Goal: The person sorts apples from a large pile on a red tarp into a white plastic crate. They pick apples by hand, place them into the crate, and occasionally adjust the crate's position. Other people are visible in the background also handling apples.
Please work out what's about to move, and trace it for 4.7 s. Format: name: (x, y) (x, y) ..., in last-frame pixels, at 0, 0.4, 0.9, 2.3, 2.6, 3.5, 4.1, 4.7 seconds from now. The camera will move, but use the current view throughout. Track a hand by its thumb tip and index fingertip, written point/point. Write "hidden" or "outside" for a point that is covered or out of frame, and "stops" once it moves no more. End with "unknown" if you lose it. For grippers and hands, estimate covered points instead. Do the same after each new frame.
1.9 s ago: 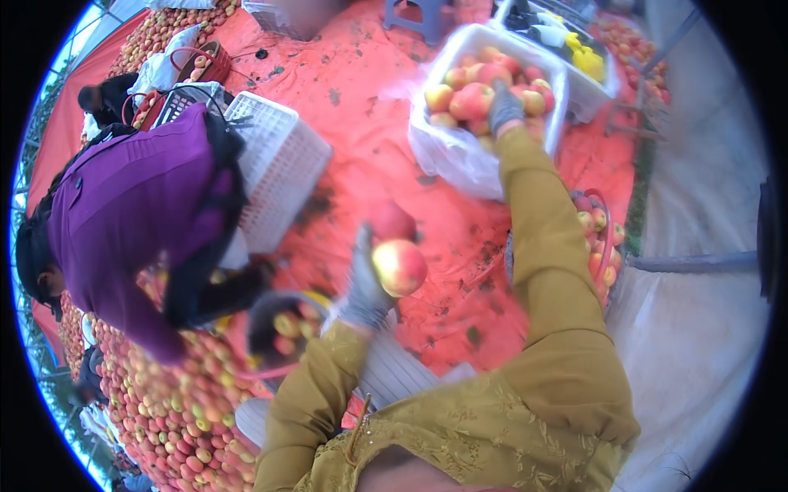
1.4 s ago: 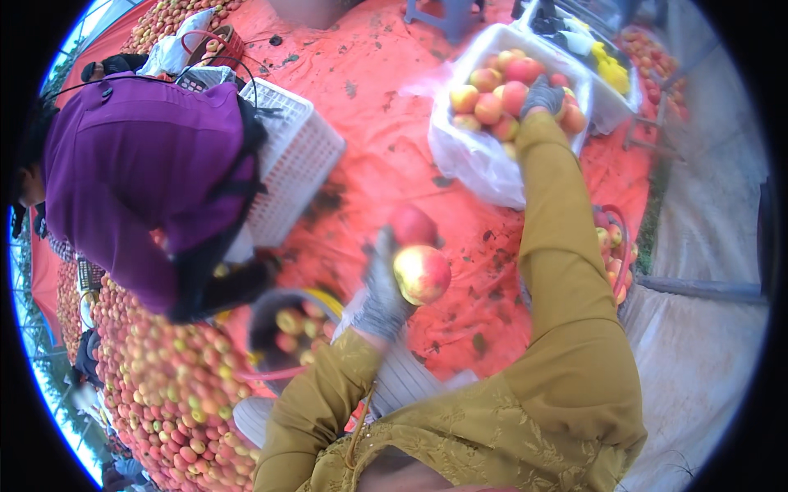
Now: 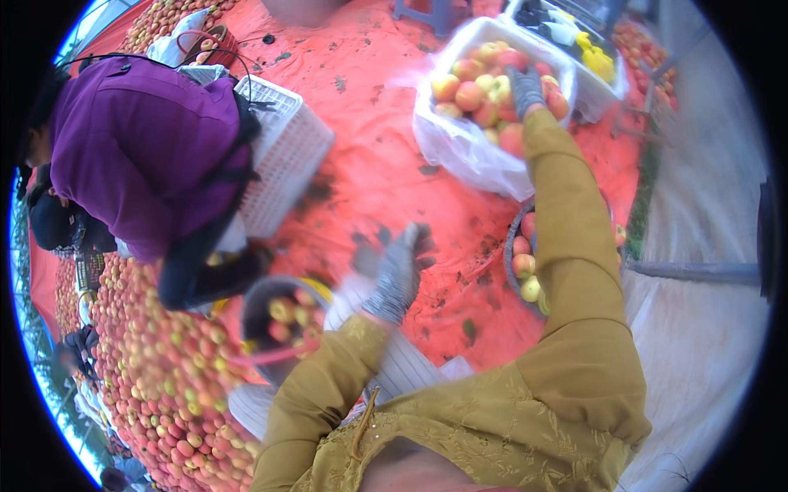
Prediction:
yellow-red apple: (500, 91) (479, 92) (452, 94) hidden hidden hidden hidden hidden
red apple: (511, 63) (485, 63) (453, 64) hidden hidden hidden hidden hidden
yellow basket with grey lining and red handles: (286, 325) (286, 325) (286, 325) (282, 353) (279, 343) (276, 338) (271, 343) (271, 347)
left hand: (398, 230)/(413, 231) (404, 232)/(420, 231) (387, 235)/(404, 233) (318, 457)/(323, 452) (319, 456)/(321, 462) (307, 461)/(318, 469) (287, 455)/(289, 448) (252, 402)/(251, 395)
right hand: (489, 64)/(493, 67) (464, 56)/(468, 55) (451, 99)/(458, 89) (249, 327)/(243, 314) (249, 312)/(246, 300) (249, 309)/(250, 300) (248, 315)/(249, 304) (245, 317)/(244, 304)

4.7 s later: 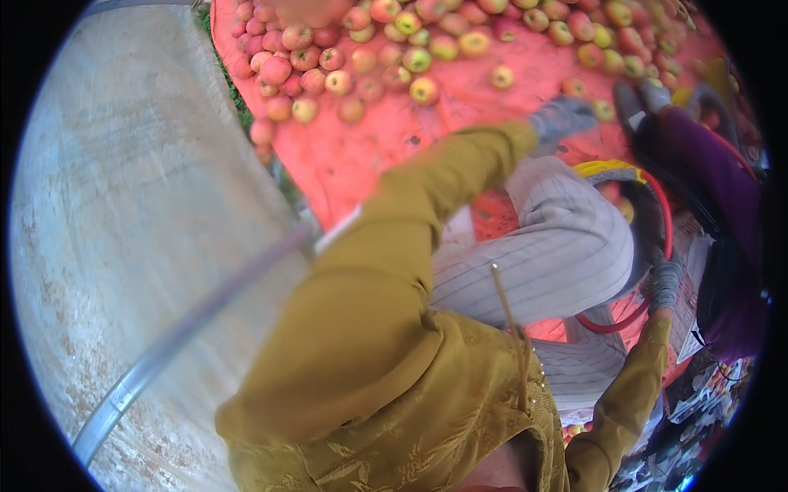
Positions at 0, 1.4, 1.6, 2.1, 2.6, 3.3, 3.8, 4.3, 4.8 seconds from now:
pink-red apple: hidden hidden hidden hidden (429, 12) (458, 41) (486, 29) stops
orange-red apple: hidden hidden hidden hidden hidden hidden (444, 83) (454, 81) (471, 83)
left hand: (591, 128)/(588, 118) (357, 44)/(345, 36) (393, 24)/(381, 2) (404, 32)/(399, 13) (431, 18)/(404, 3) (458, 56)/(442, 35) (457, 96)/(447, 66) (465, 83)/(449, 61) (464, 40)/(459, 45)
right hand: (659, 248)/(663, 250) (660, 261)/(660, 262) (659, 262)/(659, 265) (657, 267)/(658, 263) (657, 266)/(657, 263) (655, 265)/(657, 265) stops

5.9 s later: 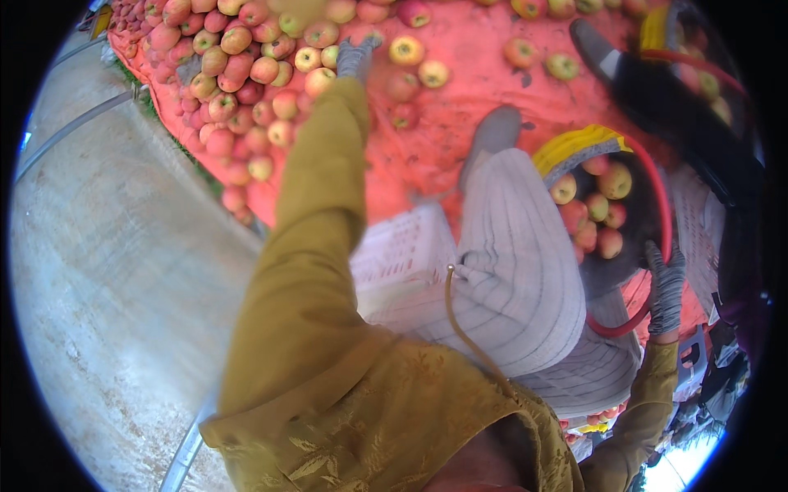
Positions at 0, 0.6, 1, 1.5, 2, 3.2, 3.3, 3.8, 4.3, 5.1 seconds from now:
red blushed apple: hidden outside outside (386, 11) (386, 11) hidden hidden hidden hidden hidden
left hand: (379, 39)/(360, 38) outside outside (411, 57)/(397, 28) (408, 70)/(398, 42) (367, 73)/(367, 67) (363, 78)/(369, 65) (323, 69)/(296, 59) (324, 91)/(304, 86) (471, 61)/(456, 37)

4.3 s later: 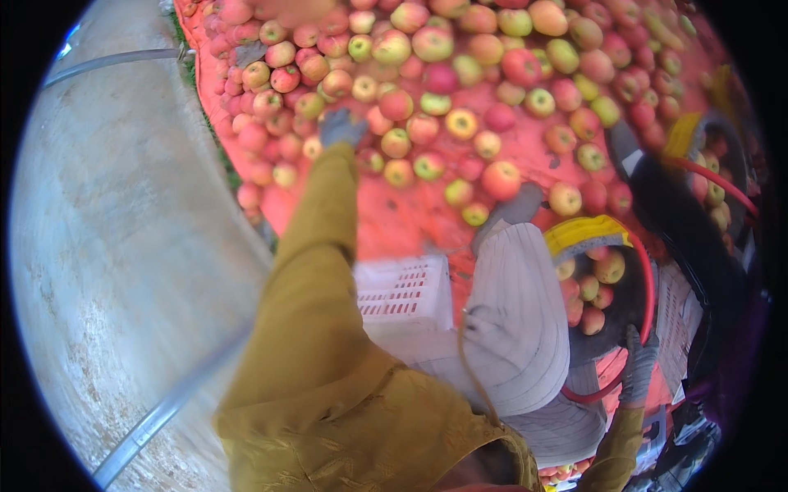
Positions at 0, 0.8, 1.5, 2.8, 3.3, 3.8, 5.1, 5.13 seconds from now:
left hand: (367, 123)/(348, 112) (509, 132)/(502, 106) (533, 115)/(532, 73) outside (527, 1)/outside (547, 72)/(552, 84) (427, 68)/(400, 54) (430, 72)/(404, 56)

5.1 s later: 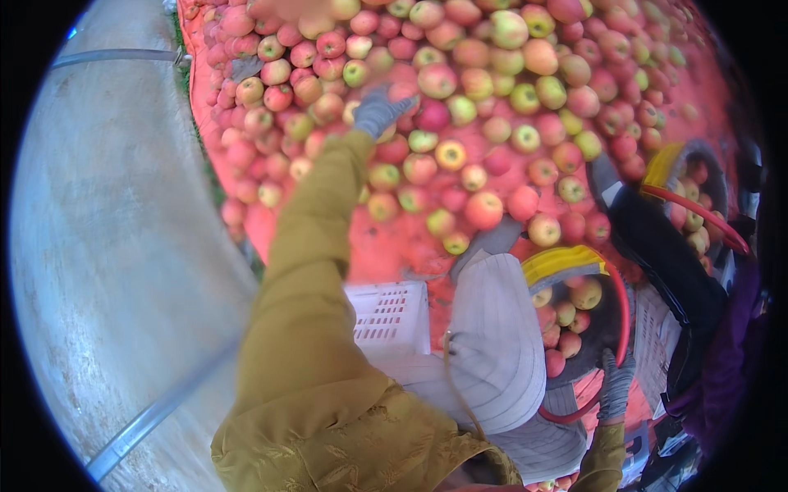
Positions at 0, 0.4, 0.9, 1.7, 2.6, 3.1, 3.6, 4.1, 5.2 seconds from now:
yellow basket with grey lining and red handles: (575, 317) (576, 314) (579, 313) (582, 310) (587, 298) (594, 295) (598, 298) (589, 302) (587, 311)
large red streaked apple: (401, 96) (425, 137) (393, 161) stops
yellow-orange apple: hidden hidden hidden (328, 87) (325, 122) (338, 150) (355, 146) (350, 140) hidden
left hand: (419, 103)/(394, 84) (430, 146)/(410, 117) (355, 63)/(317, 52) (329, 92)/(301, 82) (335, 129)/(310, 120) (346, 166)/(322, 149) (357, 155)/(341, 133) (338, 145)/(332, 136) (432, 288)/(430, 277)
right hand: (608, 350)/(614, 342) (612, 346)/(616, 342) (613, 355)/(617, 347) (616, 351)/(615, 343) (623, 348)/(623, 338) (625, 345)/(626, 337) (625, 344)/(630, 333) (622, 339)/(624, 333) (626, 322)/(635, 314)

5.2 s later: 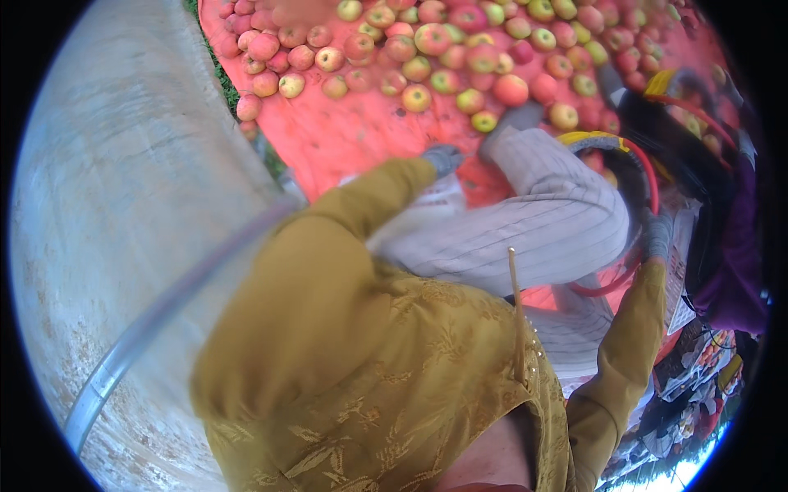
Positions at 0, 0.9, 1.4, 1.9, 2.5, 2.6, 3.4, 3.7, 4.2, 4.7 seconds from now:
yellow basket with grey lining and red handles: (609, 197) (597, 213) (607, 206) (606, 204) (609, 198) (610, 194) (603, 199) (605, 195) stops
white plastic crate: (419, 207) (413, 203) hidden hidden hidden hidden (483, 176) stops
pink apple: hidden hidden hidden (569, 35) (571, 36) (568, 33) (605, 205) stops
deep red apple: hidden hidden hidden (598, 118) (598, 118) (598, 118) (598, 118) (598, 118) (596, 121) (604, 89)
left hand: (466, 161)/(460, 156) (455, 158)/(447, 144) (558, 126)/(571, 111) (564, 122)/(564, 94) (574, 49)/(548, 17) (577, 44)/(548, 15) (616, 152)/(619, 143) (591, 82)/(596, 62) (581, 133)/(593, 114) (591, 72)/(592, 78)
right hand: (646, 207)/(652, 203) (634, 205)/(641, 203) (631, 219)/(634, 216) (628, 216)/(629, 213) (630, 220)/(631, 219) (630, 219)/(630, 221) (625, 224)/(627, 221) (629, 221)/(630, 221) (631, 221)/(631, 220) (633, 216)/(633, 214)

